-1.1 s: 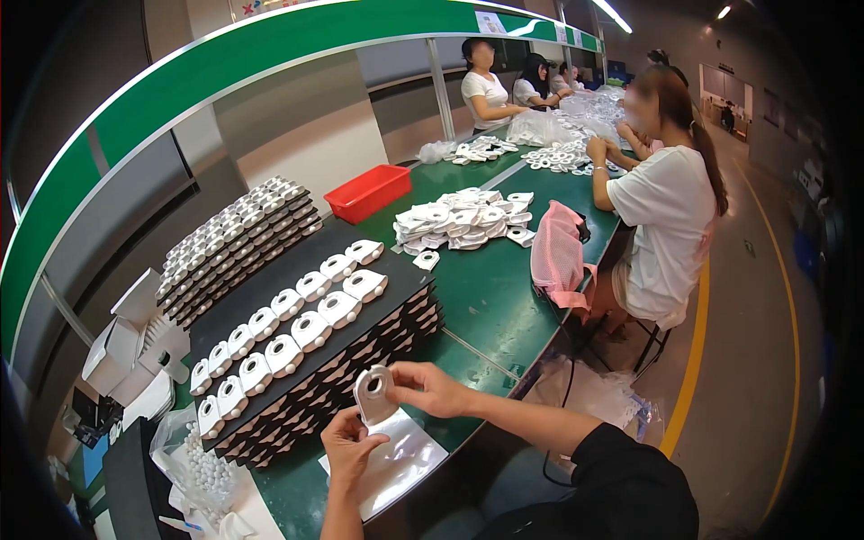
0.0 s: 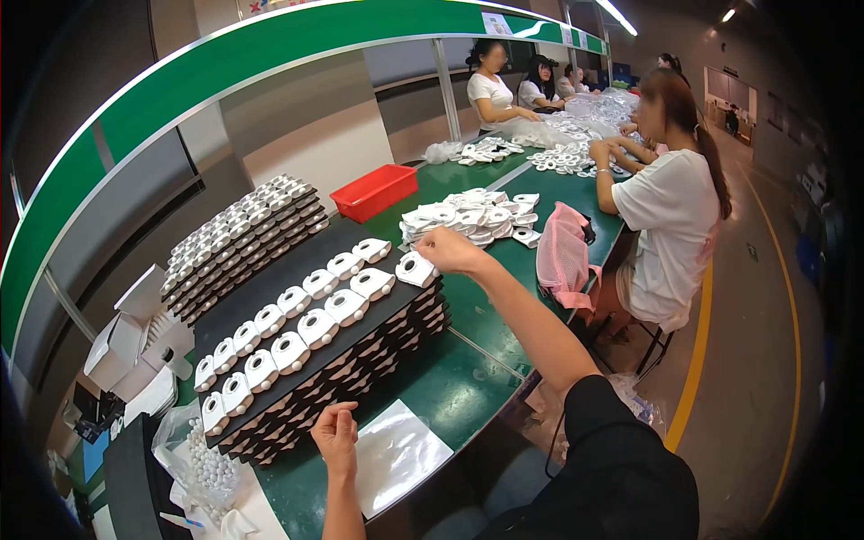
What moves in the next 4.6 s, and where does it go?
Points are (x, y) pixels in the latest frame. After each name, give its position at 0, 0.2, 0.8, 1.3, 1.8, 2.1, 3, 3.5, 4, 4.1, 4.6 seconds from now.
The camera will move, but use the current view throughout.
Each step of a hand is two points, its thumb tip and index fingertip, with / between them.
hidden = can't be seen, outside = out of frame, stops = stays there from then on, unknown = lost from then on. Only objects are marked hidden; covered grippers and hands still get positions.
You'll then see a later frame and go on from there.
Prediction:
white plastic housing with round hole: (416, 269) (408, 273) (409, 275) (409, 275) (409, 275) (409, 275) (397, 267) (388, 270) (364, 288) (361, 284) (336, 262)
two rows of white plastic housings: (285, 332) (285, 332) (285, 332) (285, 332) (285, 332) (285, 332) (285, 332) (294, 325) (287, 329) (286, 326) (274, 297)
left hand: (344, 409)/(355, 409) (345, 408)/(355, 409) (334, 407)/(351, 410) (285, 425)/(304, 421) (194, 466)/(192, 468) (199, 458)/(197, 461) (180, 423)/(174, 414) (255, 406)/(218, 357) (262, 402)/(232, 356) (260, 396)/(232, 353) (245, 354)/(226, 323)
right hand: (422, 251)/(423, 255) (415, 256)/(418, 259) (460, 269)/(456, 262) (461, 311)/(461, 302) (466, 310)/(466, 302) (465, 309)/(465, 300) (411, 282)/(404, 260) (372, 299)/(354, 249) (369, 324)/(342, 276) (365, 319)/(340, 273) (337, 290)/(321, 254)

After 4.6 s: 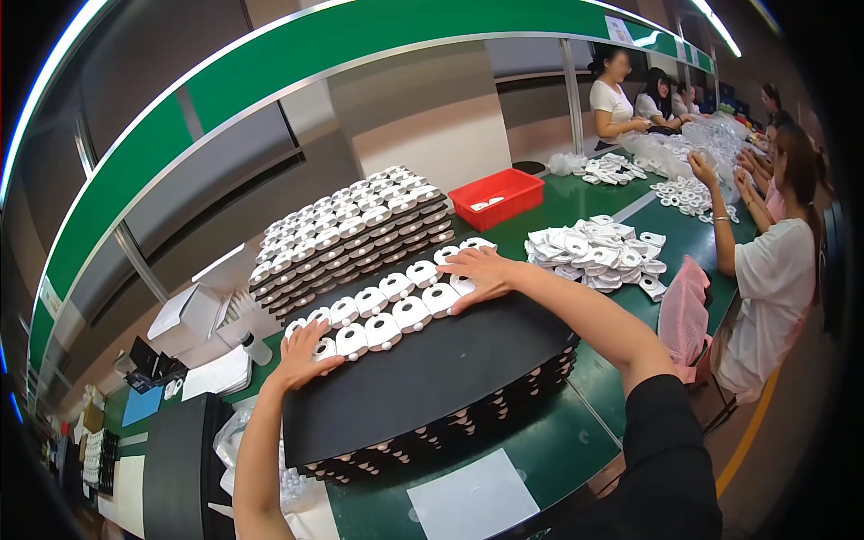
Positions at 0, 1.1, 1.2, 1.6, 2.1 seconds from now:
white plastic housing with round hole: (463, 283) (489, 263) stops
left hand: (341, 363)/(323, 323) (289, 354)/(279, 341) (290, 358)/(279, 345) (281, 390)/(296, 390) (282, 411)/(299, 413)
right hand: (459, 314)/(444, 268) (498, 269)/(504, 256) (497, 268)/(500, 258) (524, 280)/(531, 277) (534, 297)/(541, 293)

